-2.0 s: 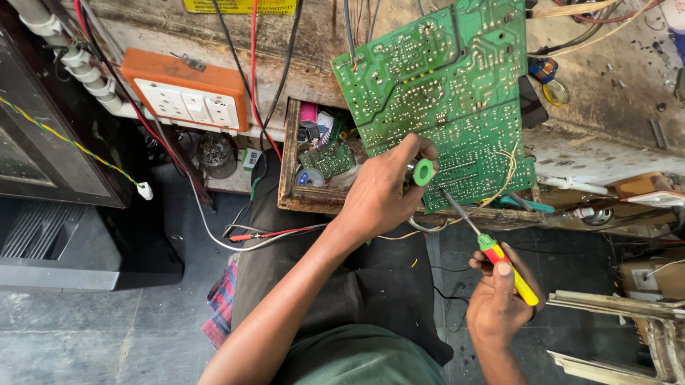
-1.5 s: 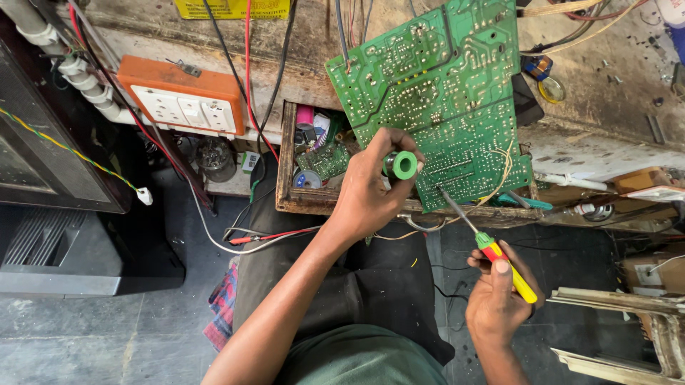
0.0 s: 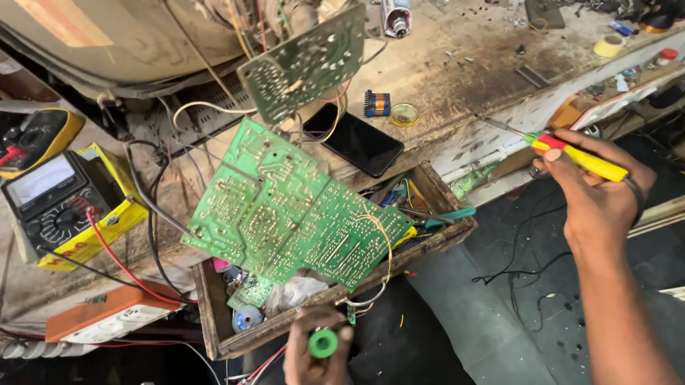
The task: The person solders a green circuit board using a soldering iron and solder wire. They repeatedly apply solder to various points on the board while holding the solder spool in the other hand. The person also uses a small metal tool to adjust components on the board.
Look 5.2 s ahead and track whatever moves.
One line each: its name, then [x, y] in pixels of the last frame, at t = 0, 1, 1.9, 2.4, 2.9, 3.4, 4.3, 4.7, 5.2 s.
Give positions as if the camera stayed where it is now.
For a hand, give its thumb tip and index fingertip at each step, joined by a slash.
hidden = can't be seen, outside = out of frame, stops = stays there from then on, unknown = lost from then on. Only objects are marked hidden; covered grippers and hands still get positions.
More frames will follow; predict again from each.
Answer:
yellow-handled soldering iron: [557, 147] [533, 146] [526, 144] [494, 147] [480, 126] [432, 85] [474, 94] [469, 95] [517, 200]
green solder wire spool: [322, 342] [246, 335] [238, 344] [241, 344] [240, 347] [241, 347] [243, 350] [243, 351] [263, 324]
small round yellow flux tin: [404, 114] [404, 114] [404, 114] [404, 114] [406, 117] [385, 91] [360, 84] stops
left hand: [349, 327]/[331, 319] [266, 314]/[250, 311] [255, 325]/[242, 314] [259, 328]/[245, 318] [257, 330]/[243, 322] [257, 331]/[244, 321] [262, 328]/[247, 325] [261, 329]/[252, 328] [284, 309]/[271, 305]
right hand: [551, 152]/[563, 134] [527, 152]/[531, 140] [519, 150]/[525, 139] [489, 154]/[493, 137] [474, 133]/[478, 119] [430, 91]/[430, 82] [475, 93]/[479, 86] [468, 94]/[473, 86] [535, 218]/[520, 209]

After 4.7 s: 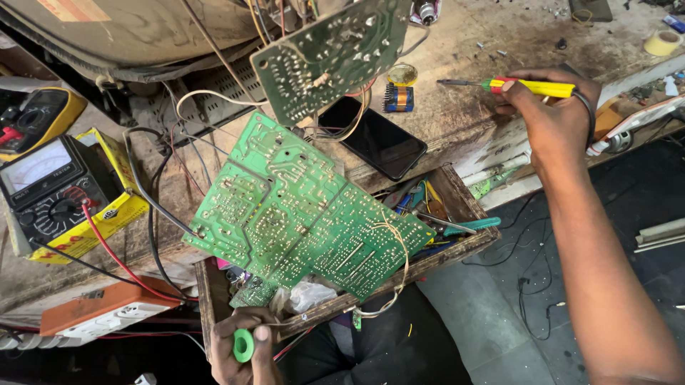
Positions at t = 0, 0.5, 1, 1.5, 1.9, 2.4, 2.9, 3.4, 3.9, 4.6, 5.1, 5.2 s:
yellow-handled soldering iron: [511, 86] [550, 209] [436, 308] [431, 305] [428, 304] stops
green solder wire spool: [243, 344] [265, 321] [283, 309] [291, 303] [293, 300] [294, 299] [294, 299] [289, 300] stops
left hand: [263, 323]/[254, 321] [287, 307]/[274, 302] [295, 312]/[282, 302] [301, 305]/[287, 296] [303, 302]/[289, 291] [303, 303]/[291, 292] [303, 305]/[291, 292] [300, 302]/[287, 292] stops
right hand: [509, 84]/[517, 75] [569, 231]/[552, 219] [442, 316]/[439, 299] [433, 313]/[432, 294] stops

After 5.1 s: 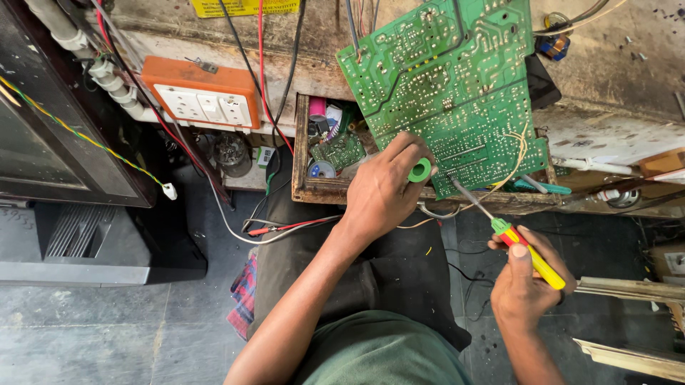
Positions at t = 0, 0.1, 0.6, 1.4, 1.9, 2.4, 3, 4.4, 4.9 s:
left hand: [427, 176]/[426, 161] [425, 176]/[428, 161] [425, 177]/[429, 161] [426, 177]/[427, 161] [422, 178]/[425, 160] [424, 179]/[424, 161] [427, 178]/[426, 162] [439, 173]/[433, 159] [441, 175]/[435, 161]

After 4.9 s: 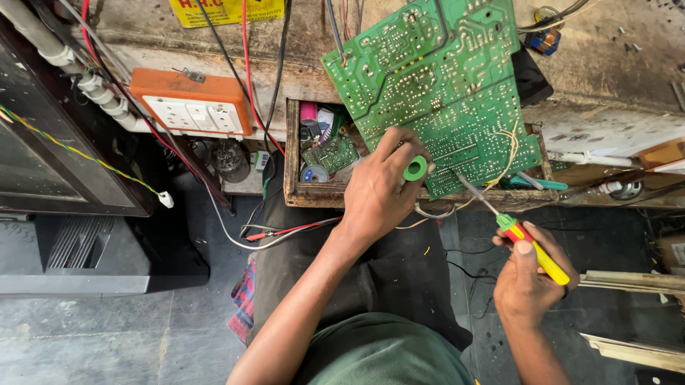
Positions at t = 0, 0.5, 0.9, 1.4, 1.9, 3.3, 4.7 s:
yellow-handled soldering iron: [519, 235] [516, 234] [515, 234] [521, 236] [518, 234] [516, 235] [684, 232]
right hand: [523, 243]/[523, 227] [520, 243]/[522, 226] [518, 244]/[521, 227] [525, 244]/[527, 228] [522, 243]/[523, 227] [520, 243]/[522, 228] outside

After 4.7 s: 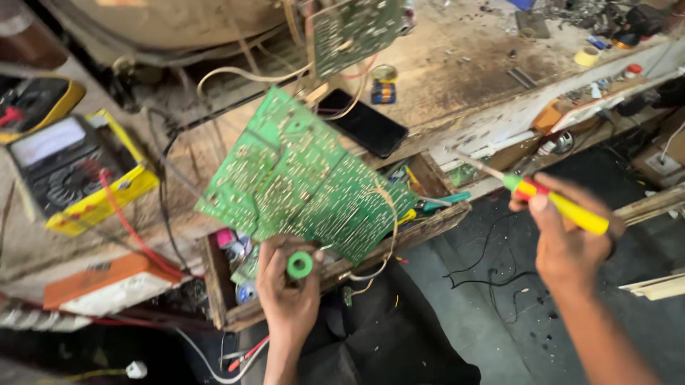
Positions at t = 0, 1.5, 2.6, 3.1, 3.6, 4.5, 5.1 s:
yellow-handled soldering iron: [535, 194] [541, 99] [529, 97] [528, 91] [533, 92] [522, 89] [517, 85]
left hand: [320, 254]/[310, 249] [328, 259]/[313, 256] stops
right hand: [538, 197]/[540, 184] [536, 99]/[541, 91] [524, 96]/[528, 90] [524, 90]/[526, 84] [531, 95]/[535, 87] [515, 98]/[522, 83] [515, 93]/[519, 76]

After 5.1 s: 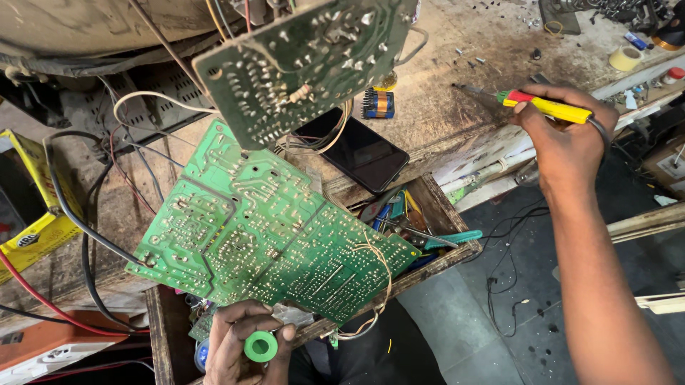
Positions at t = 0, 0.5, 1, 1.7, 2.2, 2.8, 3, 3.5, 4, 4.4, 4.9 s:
yellow-handled soldering iron: [527, 102] [527, 82] [558, 120] [446, 313] [442, 311] [437, 312] stops
green solder wire spool: [260, 346] [260, 344] [266, 347] [287, 325] [291, 331] [290, 332] [289, 330] [293, 328] [284, 331] stops
right hand: [523, 111]/[529, 91] [521, 96]/[522, 75] [581, 138]/[558, 130] [453, 320]/[450, 305] [450, 318]/[446, 303] [445, 318]/[441, 303] stops

